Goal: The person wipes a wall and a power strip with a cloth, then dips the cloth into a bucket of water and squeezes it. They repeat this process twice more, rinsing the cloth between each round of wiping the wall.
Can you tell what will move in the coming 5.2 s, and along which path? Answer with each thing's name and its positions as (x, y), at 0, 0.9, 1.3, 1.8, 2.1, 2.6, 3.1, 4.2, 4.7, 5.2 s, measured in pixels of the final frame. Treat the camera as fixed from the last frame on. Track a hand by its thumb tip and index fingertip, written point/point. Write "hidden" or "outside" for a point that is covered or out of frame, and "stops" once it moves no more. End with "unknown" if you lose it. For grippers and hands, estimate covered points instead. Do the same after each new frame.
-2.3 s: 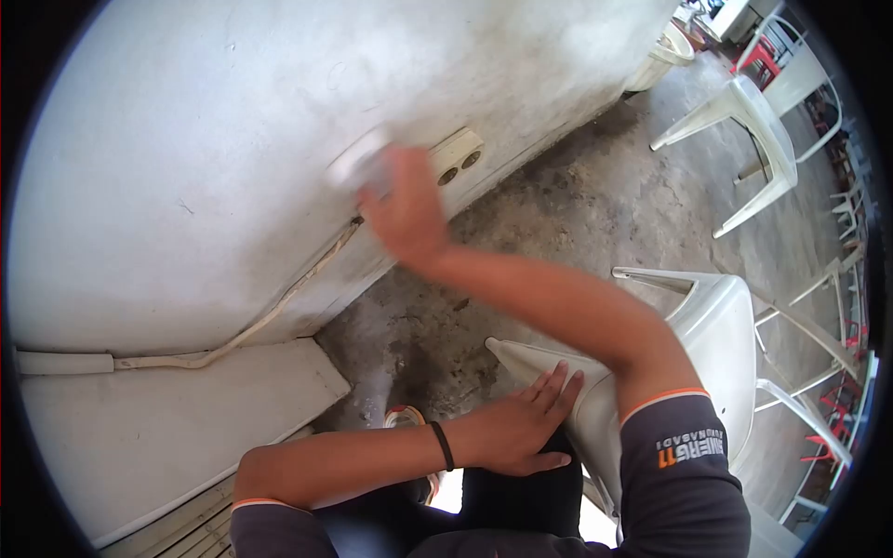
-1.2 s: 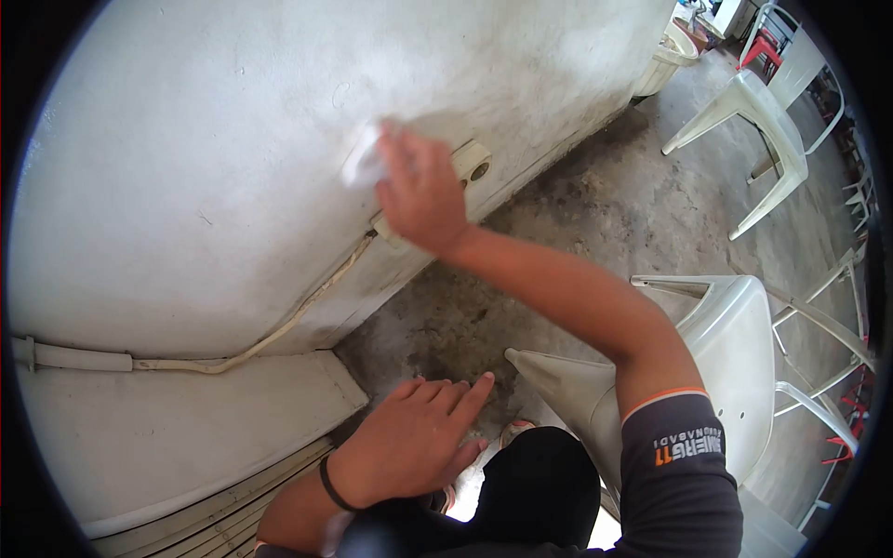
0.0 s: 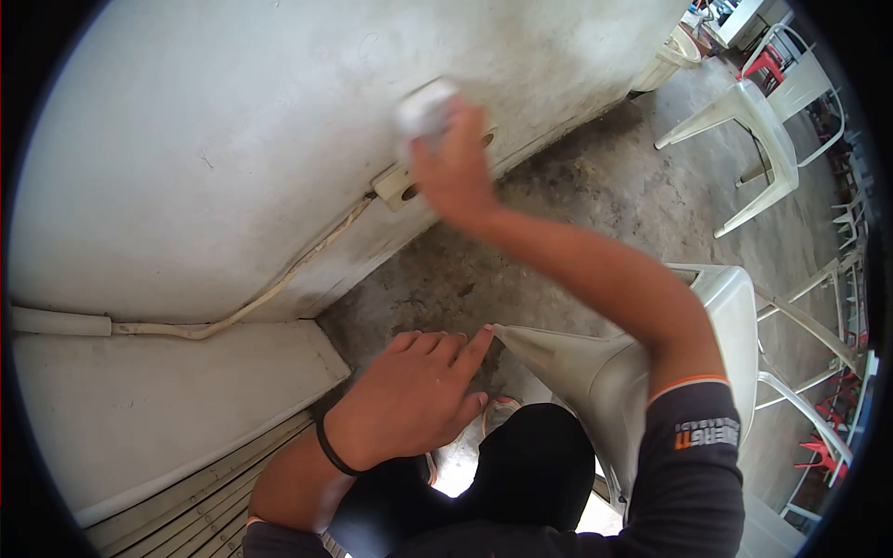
white cleaning cloth: (427, 113) (320, 190) (428, 100) (304, 212) (329, 176) (277, 218) (306, 181) (194, 267) (100, 270) (156, 246)
left hand: (478, 400)/(484, 330) (465, 433)/(465, 378) (452, 492)/(442, 467) (426, 479)/(423, 450) (423, 483)/(415, 447) (430, 475)/(423, 452) (446, 491)/(438, 451) (414, 477)/(409, 444) (408, 482)/(393, 429) (437, 479)/(428, 425)
right hand: (416, 142)/(450, 100) (316, 214)/(338, 172) (403, 115)/(449, 96) (294, 237)/(320, 202) (316, 200)/(338, 168) (277, 241)/(301, 199) (295, 203)/(320, 174) (209, 291)/(188, 280) (130, 313)/(117, 309) (175, 244)/(134, 259)

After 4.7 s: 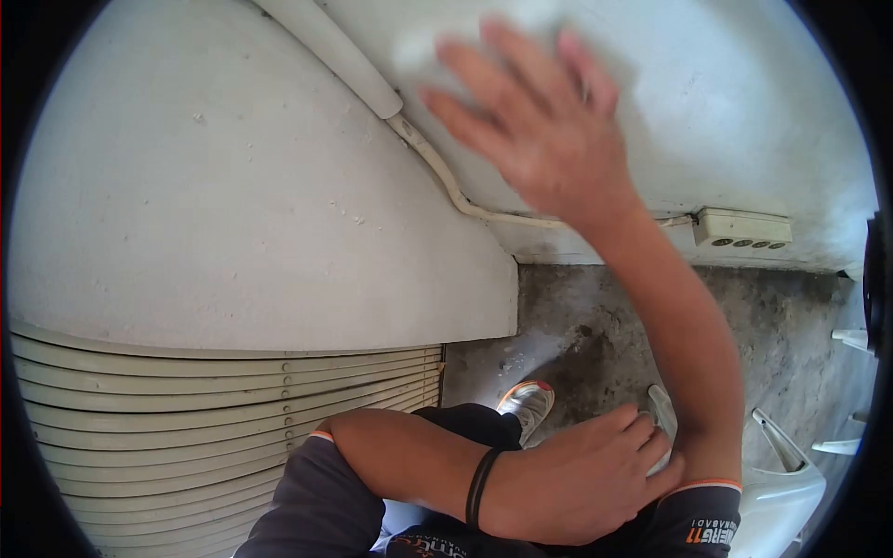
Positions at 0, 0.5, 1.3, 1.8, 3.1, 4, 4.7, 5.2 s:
white cleaning cloth: (467, 38) (576, 91) hidden hidden hidden hidden hidden hidden
left hand: (634, 505)/(666, 453) (637, 511)/(670, 461) (701, 432)/(695, 413) outside/(806, 484) outside/(815, 471) unknown
right hand: (466, 120)/(448, 98) (579, 109)/(555, 75) unknown

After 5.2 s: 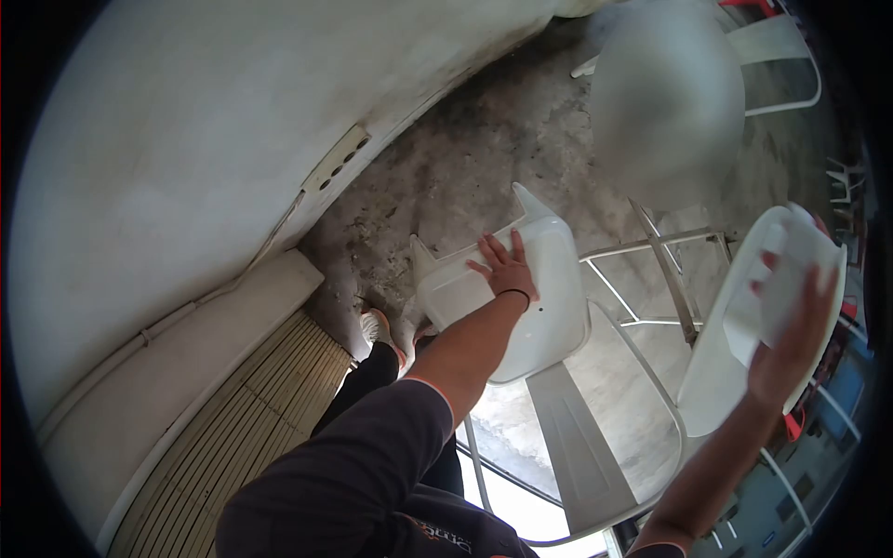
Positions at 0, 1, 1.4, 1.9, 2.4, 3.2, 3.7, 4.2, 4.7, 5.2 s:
white cleaning cloth: (793, 276) (238, 188) (266, 167) (404, 79) (403, 91) (384, 121) (378, 118) (387, 117) (398, 108) (353, 146)
left hand: (532, 296)/(510, 230) (311, 302)/(290, 279) (308, 304)/(281, 281) (326, 278)/(305, 251) (179, 207)/(137, 237) (191, 171)/(132, 231) (192, 172)/(132, 234) (187, 172)/(131, 237) (185, 172)/(130, 239) (184, 214)/(129, 259)
right hand: (815, 277)/(813, 230) (235, 213)/(227, 195) (265, 181)/(253, 172) (391, 79)/(415, 72) (387, 93)/(409, 93) (414, 89)/(397, 108) (410, 88)/(401, 113) (397, 82)/(397, 100) (404, 90)/(407, 106) (393, 93)/(415, 82)

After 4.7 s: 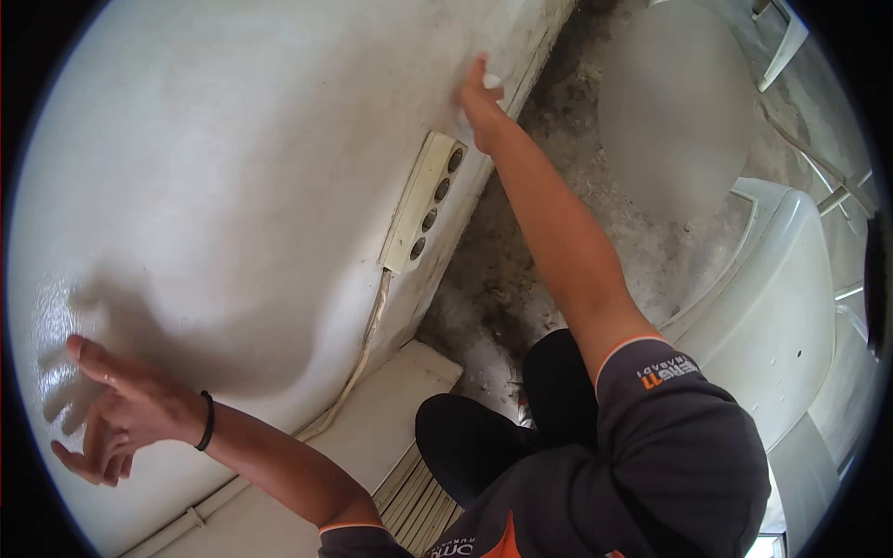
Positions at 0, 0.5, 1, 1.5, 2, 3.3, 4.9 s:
white cleaning cloth: (486, 96) (439, 170) (382, 274) (382, 269) (380, 274) (453, 134) hidden
left hand: (82, 312)/(71, 431) (87, 403)/(72, 467) (486, 473)/(411, 461) (486, 464)/(411, 450) (494, 456)/(421, 439) (462, 441)/(395, 415) (796, 359)/(779, 236)
right hand: (481, 58)/(496, 93) (464, 22)/outside (399, 285)/(381, 271) (401, 282)/(382, 268) (406, 284)/(381, 274) (465, 163)/(459, 142) unknown

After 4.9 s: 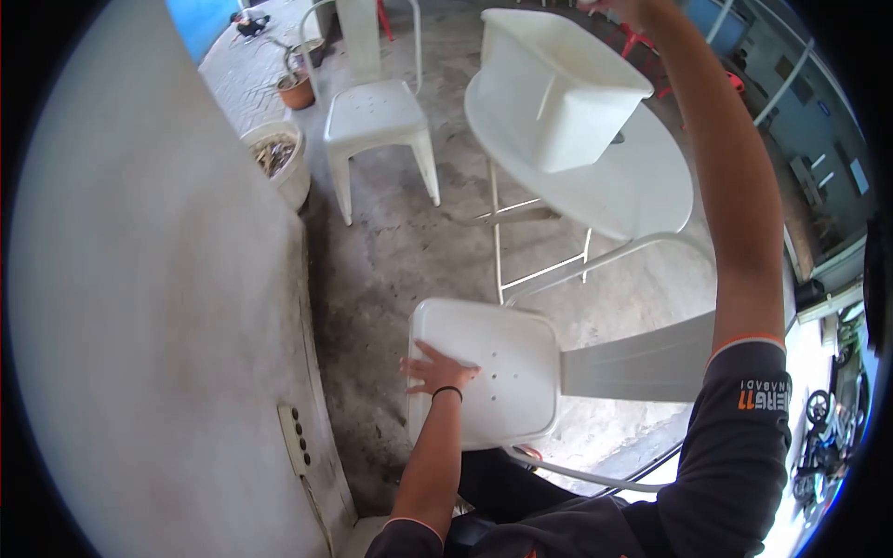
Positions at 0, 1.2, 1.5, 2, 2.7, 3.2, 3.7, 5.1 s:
white cleaning cloth: hidden (560, 38) (553, 39) hidden hidden hidden outside outside
right hand: outside (542, 30)/(551, 47) (533, 37)/(550, 55) (548, 107)/(538, 94) (542, 54)/(541, 59) (552, 60)/(541, 51) (623, 4)/(577, 6) outside

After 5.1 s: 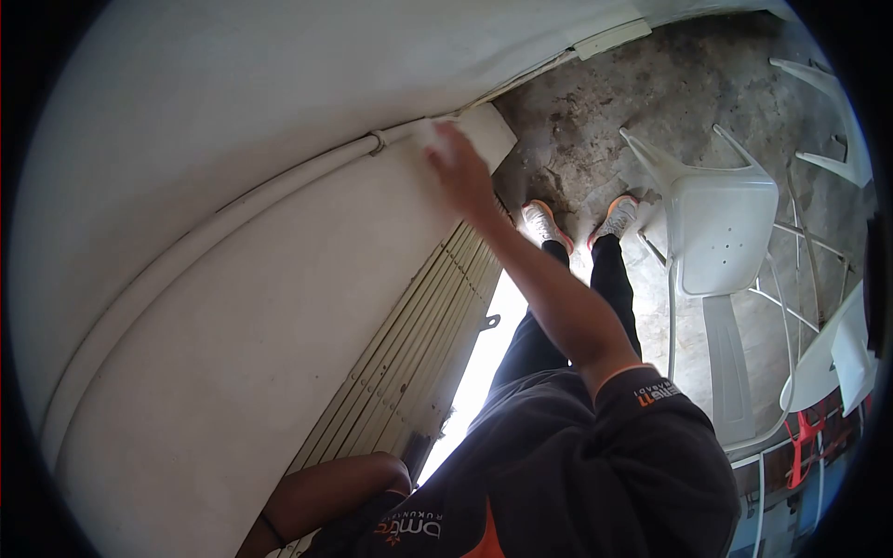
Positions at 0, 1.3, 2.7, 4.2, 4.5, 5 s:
white cleaning cloth: (434, 137) (499, 130) (486, 151) (493, 109) (466, 123) (468, 127)
left hand: (186, 550)/outside (364, 356)/(340, 380) (410, 300)/(370, 322) (394, 310)/(357, 351) (391, 310)/(360, 346) (389, 309)/(363, 328)
right hand: (431, 156)/(440, 131) (498, 137)/(495, 125) (489, 158)/(484, 138) (496, 114)/(497, 106) (476, 128)/(471, 119) (472, 133)/(466, 124)

